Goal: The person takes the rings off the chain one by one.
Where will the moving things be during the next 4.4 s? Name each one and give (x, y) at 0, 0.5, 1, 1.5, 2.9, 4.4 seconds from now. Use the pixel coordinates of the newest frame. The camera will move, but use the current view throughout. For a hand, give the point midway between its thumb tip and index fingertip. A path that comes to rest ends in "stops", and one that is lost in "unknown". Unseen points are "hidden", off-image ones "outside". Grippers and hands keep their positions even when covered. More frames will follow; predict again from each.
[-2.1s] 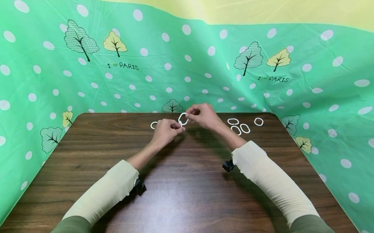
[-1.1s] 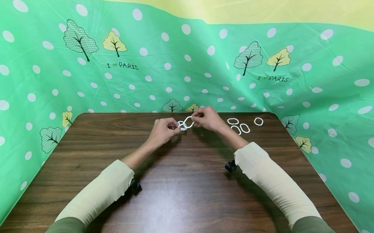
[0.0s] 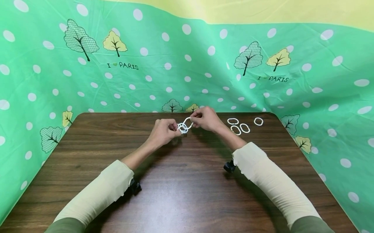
white plastic ring: (188, 122) (198, 117) (202, 118) (207, 121) (223, 130) (225, 132)
left hand: (185, 133) (182, 134) (186, 132) (186, 128) (188, 124) (190, 121)
right hand: (196, 119) (207, 113) (210, 114) (216, 116) (230, 126) (224, 123)

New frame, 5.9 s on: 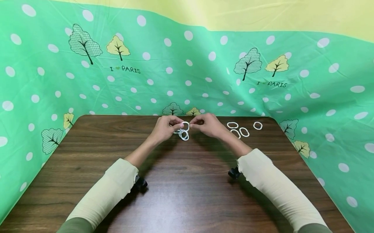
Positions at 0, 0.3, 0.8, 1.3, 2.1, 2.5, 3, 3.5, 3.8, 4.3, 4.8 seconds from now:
white plastic ring: (185, 126) (185, 126) (185, 126) (186, 125) (190, 122) (191, 122) (188, 124) stops
right hand: (195, 126) (191, 125) (191, 123) (194, 122) (198, 119) (199, 118) (194, 120) stops

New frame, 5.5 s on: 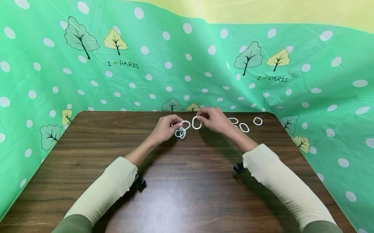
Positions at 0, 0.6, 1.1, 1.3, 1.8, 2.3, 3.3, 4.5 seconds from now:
white plastic ring: (197, 122) (208, 127) (213, 127) (214, 126) (217, 121) (218, 121) (220, 122) hidden
right hand: (203, 118) (214, 122) (219, 122) (221, 121) (225, 117) (227, 117) (226, 118) (205, 117)

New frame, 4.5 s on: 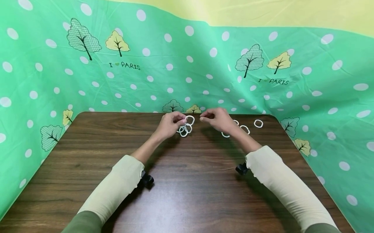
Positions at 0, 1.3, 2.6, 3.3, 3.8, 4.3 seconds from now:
left hand: (192, 120) (191, 119) (193, 131) (195, 131) (194, 127) (193, 126)
right hand: (206, 118) (197, 117) stops

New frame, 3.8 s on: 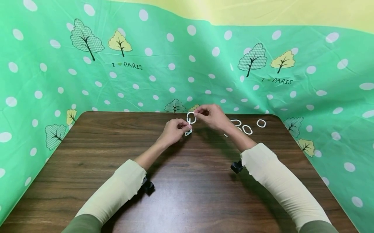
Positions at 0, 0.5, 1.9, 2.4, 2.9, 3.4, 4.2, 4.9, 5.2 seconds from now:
white plastic ring: (191, 118) (190, 118) (190, 118) (192, 117) (197, 117) (205, 122) (214, 130) (217, 132) (217, 133)
right hand: (200, 114) (199, 116) (199, 116) (201, 114) (205, 114) (213, 118) (222, 126) stops

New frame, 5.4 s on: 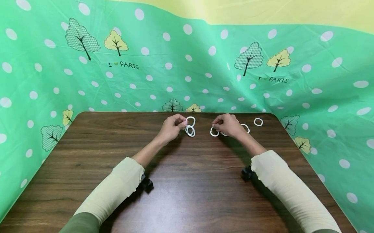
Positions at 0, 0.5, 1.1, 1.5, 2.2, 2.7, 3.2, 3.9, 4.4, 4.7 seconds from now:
left hand: (192, 123) (192, 122) (192, 122) (192, 122) (193, 125) (195, 130) (198, 131) (196, 127) stops
right hand: (219, 126) (212, 122) (202, 119) (199, 120) stops

